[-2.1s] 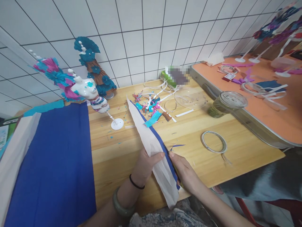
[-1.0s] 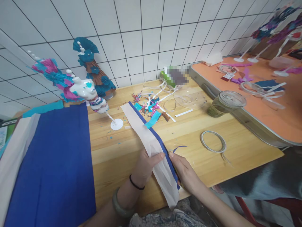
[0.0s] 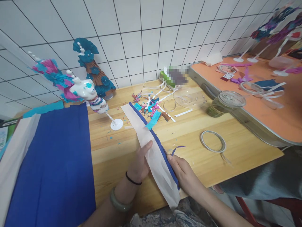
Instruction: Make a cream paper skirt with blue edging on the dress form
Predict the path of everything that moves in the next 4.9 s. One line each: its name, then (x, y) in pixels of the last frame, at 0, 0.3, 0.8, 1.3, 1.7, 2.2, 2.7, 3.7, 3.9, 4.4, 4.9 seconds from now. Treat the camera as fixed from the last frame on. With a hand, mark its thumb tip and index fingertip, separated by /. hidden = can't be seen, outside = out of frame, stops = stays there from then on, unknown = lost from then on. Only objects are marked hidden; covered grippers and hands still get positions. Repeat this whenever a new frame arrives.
left hand: (154, 142)/(159, 138) (161, 149)/(159, 139) (160, 148)/(158, 139) (161, 151)/(159, 140) (158, 147)/(161, 142) (160, 151)/(159, 139) (159, 149)/(158, 137) (163, 152)/(159, 141) stops
right hand: (167, 156)/(169, 170) (166, 157)/(170, 171) (168, 156)/(171, 173) (169, 160)/(174, 172) (172, 160)/(178, 172) (172, 159)/(180, 173) (173, 160)/(181, 173) (167, 153)/(170, 169) (166, 152)/(170, 169) (166, 153)/(170, 169) (166, 153)/(166, 166)

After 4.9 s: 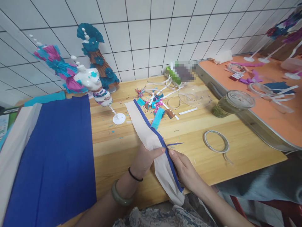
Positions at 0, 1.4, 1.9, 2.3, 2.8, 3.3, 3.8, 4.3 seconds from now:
cream paper strip with blue edging: (157, 148) (157, 148) (158, 152) (157, 154) stops
yellow-handled thread snips: (171, 158) (169, 152) (171, 151) (170, 152) (174, 151) (218, 140) (174, 134) (192, 124)
short thin blue paper sliver: hidden hidden hidden hidden hidden hidden (166, 149) (174, 133)
left hand: (166, 149)/(162, 139) (166, 149)/(163, 138) (160, 140)/(159, 133) (162, 144)/(159, 133) (160, 141)/(158, 130) (155, 138)/(154, 128) (161, 146)/(161, 134) (159, 144)/(156, 130)
right hand: (169, 150)/(168, 163) (169, 150)/(169, 163) (170, 152)/(173, 165) (169, 154)/(173, 166) (176, 152)/(180, 166) (216, 135)/(216, 145) (165, 137)/(164, 145) (181, 128)/(181, 132)

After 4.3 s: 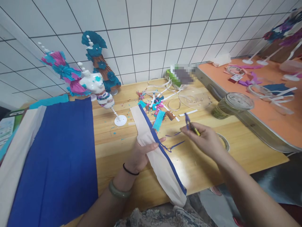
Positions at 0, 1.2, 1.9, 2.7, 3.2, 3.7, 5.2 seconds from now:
yellow-handled thread snips: (192, 125) (217, 111) (216, 115) (203, 115) (202, 113) (202, 113) (209, 112)
short thin blue paper sliver: (174, 134) (202, 110) (201, 112) (194, 114) (192, 114) (195, 111) (183, 118)
right hand: (181, 129)/(181, 133) (212, 117)/(209, 113) (211, 119)/(207, 117) (198, 119)/(205, 116) (198, 115)/(201, 119) (196, 115)/(204, 113) (201, 114)/(201, 121)

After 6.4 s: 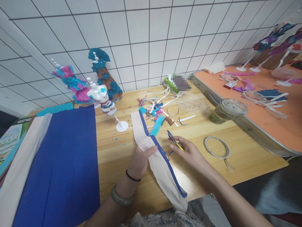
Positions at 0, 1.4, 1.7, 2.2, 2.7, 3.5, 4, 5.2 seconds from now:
cream paper strip with blue edging: (157, 159) (158, 172) (158, 172) (158, 172) (158, 172) (158, 172) (158, 172) (159, 159)
yellow-handled thread snips: (176, 141) (171, 165) (170, 168) (170, 170) (193, 174) (188, 163) (199, 159) (174, 134)
small blue paper scrap: hidden (158, 154) (157, 154) (161, 158) (171, 136) (170, 115) (166, 129) (166, 129)
left hand: (159, 146)/(156, 138) (157, 159)/(161, 154) (156, 160)/(160, 162) (156, 159)/(157, 164) (173, 134)/(172, 138) (175, 110)/(177, 110) (151, 118)/(151, 114) (157, 140)/(160, 137)
right hand: (170, 145)/(167, 141) (174, 170)/(167, 159) (172, 174)/(166, 160) (173, 176)/(170, 167) (193, 179)/(186, 177) (191, 165)/(185, 170) (194, 164)/(187, 157) (165, 141)/(170, 141)

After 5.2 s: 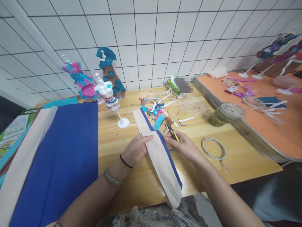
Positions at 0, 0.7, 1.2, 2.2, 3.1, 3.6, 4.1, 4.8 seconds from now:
cream paper strip with blue edging: (157, 151) (158, 144) (156, 143) (159, 147) (160, 147) stops
yellow-handled thread snips: (173, 132) (177, 130) (196, 124) (174, 156) (174, 155) (173, 154) (173, 152) (171, 145)
long thin blue paper sliver: (170, 150) (172, 150) (172, 136) (172, 136) hidden hidden hidden hidden
left hand: (156, 136)/(159, 135) (157, 127)/(158, 122) (158, 129)/(158, 122) (167, 138)/(162, 126) stops
right hand: (163, 138)/(169, 139) (167, 140)/(174, 138) (186, 124)/(189, 128) (170, 143)/(158, 144) (170, 140)/(163, 149) (170, 139)/(162, 149) (170, 139)/(162, 148) (170, 139)/(160, 145)

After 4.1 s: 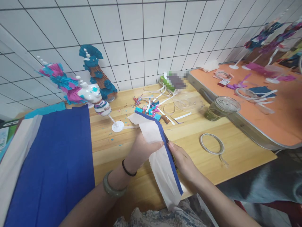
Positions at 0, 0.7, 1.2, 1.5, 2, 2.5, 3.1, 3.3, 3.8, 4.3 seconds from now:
yellow-handled thread snips: (172, 155) (170, 147) (169, 145) (169, 145) (169, 145) (168, 147) (167, 149) (168, 149) (167, 143) (167, 143)
left hand: (166, 142)/(160, 129) (166, 142)/(160, 129) (166, 142)/(159, 129) (166, 143)/(159, 129) (167, 143)/(162, 130) (161, 135)/(159, 130) (165, 140)/(158, 129) stops
right hand: (168, 142)/(160, 151) (168, 142)/(159, 148) (167, 142)/(162, 152) (167, 142)/(161, 152) (168, 143)/(161, 150) (165, 145)/(164, 158) (166, 143)/(157, 151) (167, 141)/(157, 149) (166, 141)/(161, 151) (166, 142)/(162, 153)

